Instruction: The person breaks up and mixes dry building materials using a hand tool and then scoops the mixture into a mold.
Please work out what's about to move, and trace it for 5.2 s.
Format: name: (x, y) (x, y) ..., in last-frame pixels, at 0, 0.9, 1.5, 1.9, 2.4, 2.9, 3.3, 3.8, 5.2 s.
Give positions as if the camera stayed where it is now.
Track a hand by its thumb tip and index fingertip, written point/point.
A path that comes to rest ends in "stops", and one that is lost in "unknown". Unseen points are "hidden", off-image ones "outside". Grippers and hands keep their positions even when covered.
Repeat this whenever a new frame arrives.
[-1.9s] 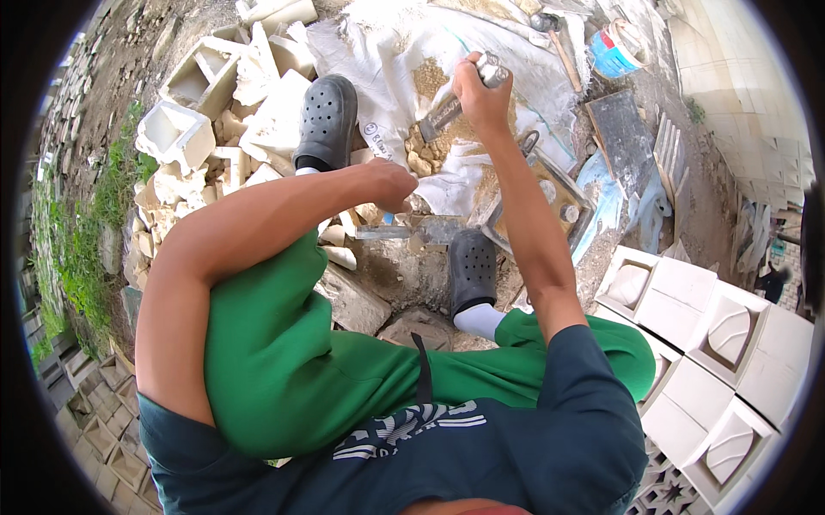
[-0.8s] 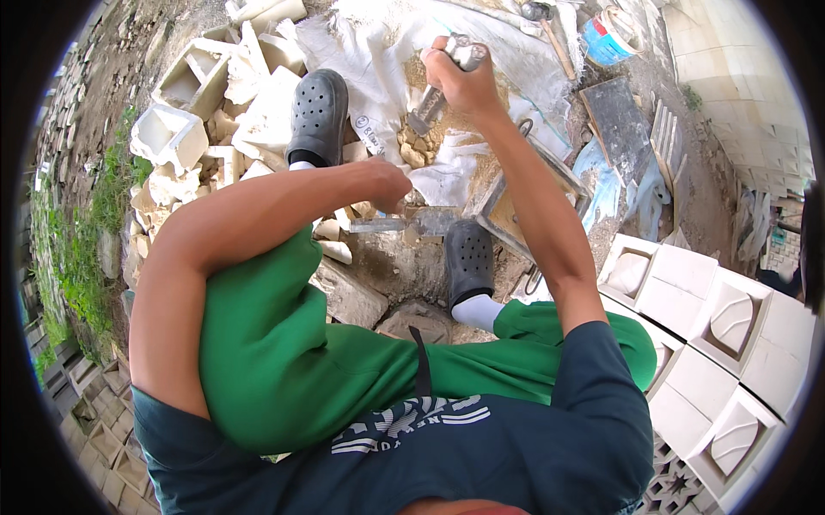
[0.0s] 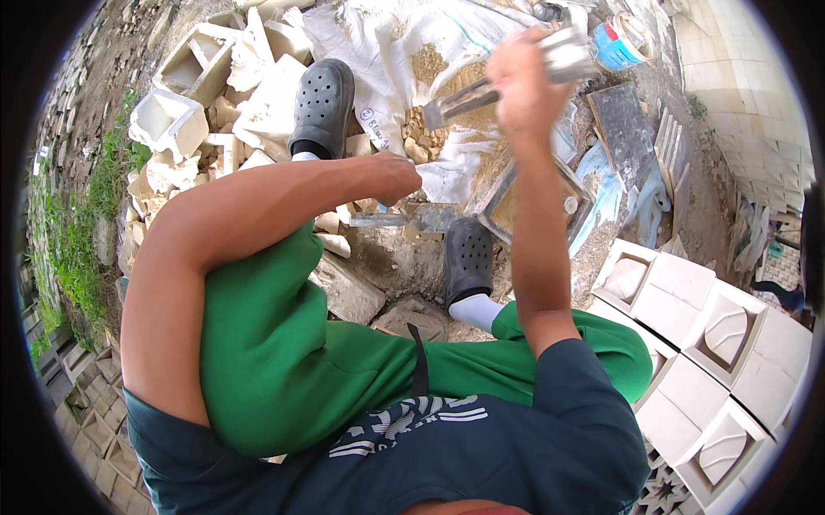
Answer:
metal tamping rod: (500, 86) (481, 78) (488, 79) (492, 77) (459, 86) (451, 83) (415, 99) (434, 74) (419, 71)
left hand: (392, 200)/(394, 193) (378, 198)/(381, 197) (380, 193)/(382, 192) (378, 210)/(383, 200) (425, 117)/(434, 64) (478, 76)/(464, 87) (428, 72)/(423, 95) (460, 63)/(450, 81) (445, 67)/(430, 83)
right hand: (508, 38)/(505, 60) (469, 38)/(470, 60) (485, 45)/(490, 68) (491, 35)/(493, 57) (435, 83)/(442, 85) (461, 139)/(463, 116) (481, 174)/(494, 159) (482, 177)/(492, 167) (484, 178)/(494, 167)

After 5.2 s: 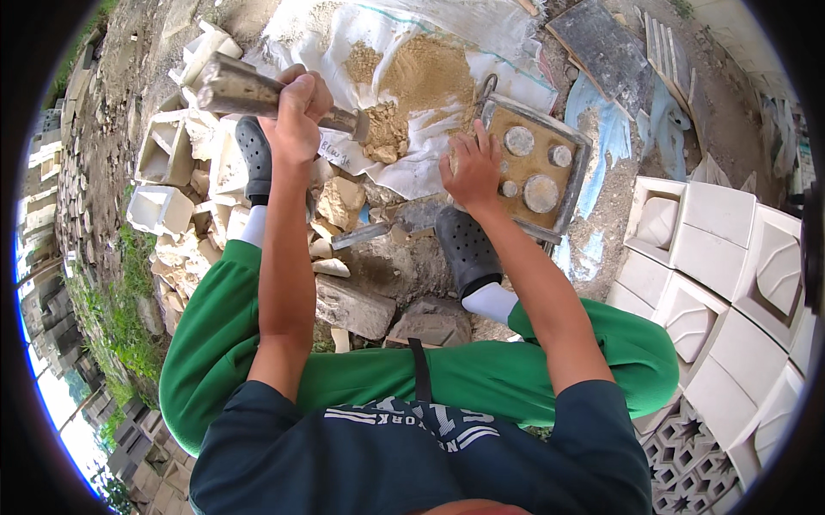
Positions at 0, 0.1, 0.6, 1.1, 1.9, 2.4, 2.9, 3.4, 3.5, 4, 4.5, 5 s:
metal tamping rod: (286, 103) (287, 110) (309, 120) (314, 95) (312, 85) (330, 69) (324, 77) (304, 98) (297, 109) (318, 122) (326, 106) (330, 96)
left hand: (310, 83)/(305, 107) (312, 89)/(305, 112) (321, 96)/(314, 114) (326, 71)/(320, 92) (323, 67)/(322, 85) (346, 53)/(347, 70) (341, 62)/(340, 81) (328, 79)/(323, 101) (326, 89)/(322, 111) (326, 95)/(324, 114) (337, 84)/(331, 102) (341, 79)/(335, 98)

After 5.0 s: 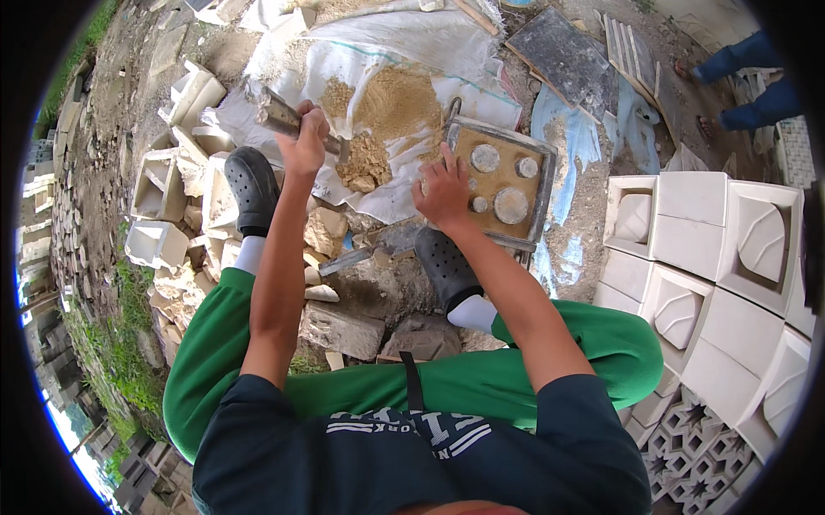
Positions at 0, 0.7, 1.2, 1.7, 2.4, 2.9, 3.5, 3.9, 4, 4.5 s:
metal tamping rod: (304, 130) (302, 163) (301, 153) (328, 150) (292, 157) (324, 152) (327, 149) (335, 153) (326, 151) (317, 163)
left hand: (313, 114)/(309, 132) (314, 146)/(309, 164) (308, 135)/(302, 154) (344, 136)/(335, 153) (317, 131)/(314, 151) (339, 134)/(335, 150) (334, 134)/(329, 151) (350, 139)/(343, 155) (346, 135)/(338, 153) (341, 146)/(332, 164)

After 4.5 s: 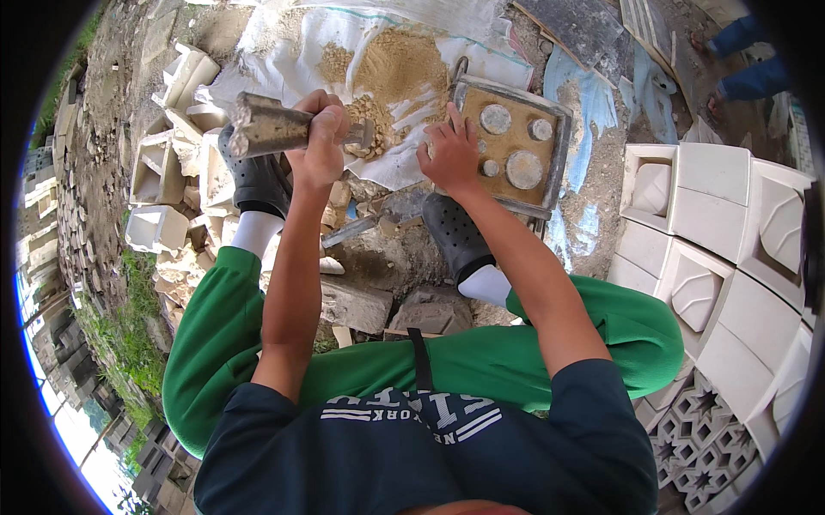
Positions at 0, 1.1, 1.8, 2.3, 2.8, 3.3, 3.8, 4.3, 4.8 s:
metal tamping rod: (309, 130) (244, 151) (289, 91) (278, 98) (264, 111) (286, 112) (305, 117) (305, 108) (288, 109)
left hand: (335, 111)/(326, 131) (258, 127)/(261, 146) (307, 72)/(303, 90) (309, 78)/(305, 98) (298, 90)/(292, 109) (306, 92)/(301, 110) (311, 99)/(309, 115) (313, 93)/(312, 109) (302, 86)/(299, 106)
right hand: (426, 145)/(430, 133) (374, 127)/(366, 115) (425, 143)/(425, 129) (423, 144)/(423, 133) stops

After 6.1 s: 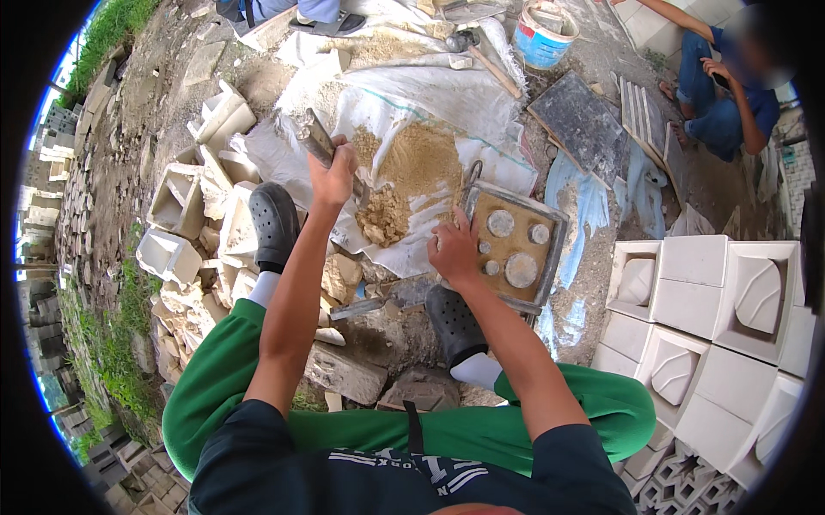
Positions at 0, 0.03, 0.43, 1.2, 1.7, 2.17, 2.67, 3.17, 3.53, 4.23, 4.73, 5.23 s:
metal tamping rod: (333, 158) (330, 158) (327, 180) (327, 195) (326, 191) (338, 221) (332, 217) (338, 209) (348, 218) (326, 237) (337, 227) (330, 201)
left hand: (348, 148)/(345, 161) (345, 148)/(342, 162) (338, 160)/(336, 176) (339, 178)/(336, 195) (338, 183)/(329, 201) (359, 213)/(348, 227) (345, 202)/(337, 219) (352, 197)/(346, 212) (366, 210)/(354, 224) (355, 223)/(345, 240) (351, 212)/(350, 226) (343, 186)/(336, 202)

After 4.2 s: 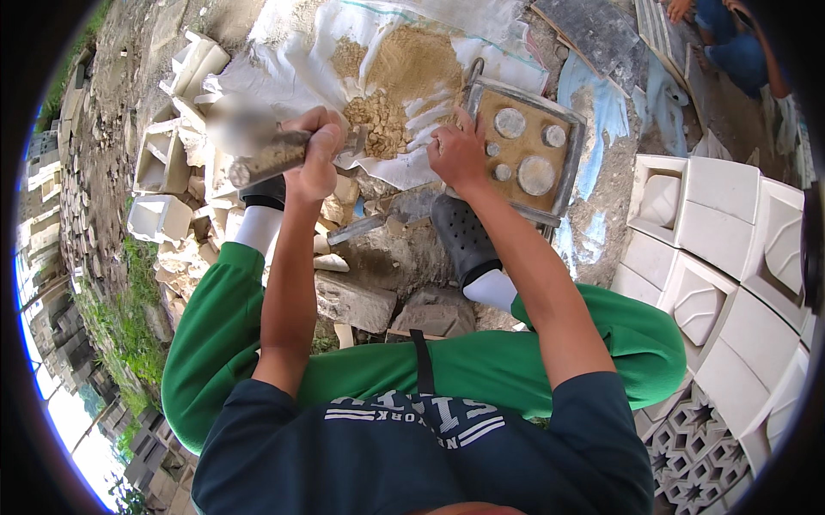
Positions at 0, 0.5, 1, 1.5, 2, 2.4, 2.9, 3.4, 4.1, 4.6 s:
metal tamping rod: (303, 149) (319, 138) (308, 112) (292, 104) (282, 111) (286, 117) (269, 133) (269, 119) (301, 123) (279, 125)
left hand: (335, 128)/(326, 149) (333, 119)/(334, 136) (321, 93)/(315, 112) (307, 88)/(300, 108) (306, 92)/(301, 113) (309, 97)/(302, 117) (291, 112)/(284, 135) (293, 99)/(289, 117) (318, 104)/(313, 122) (295, 102)/(289, 121)

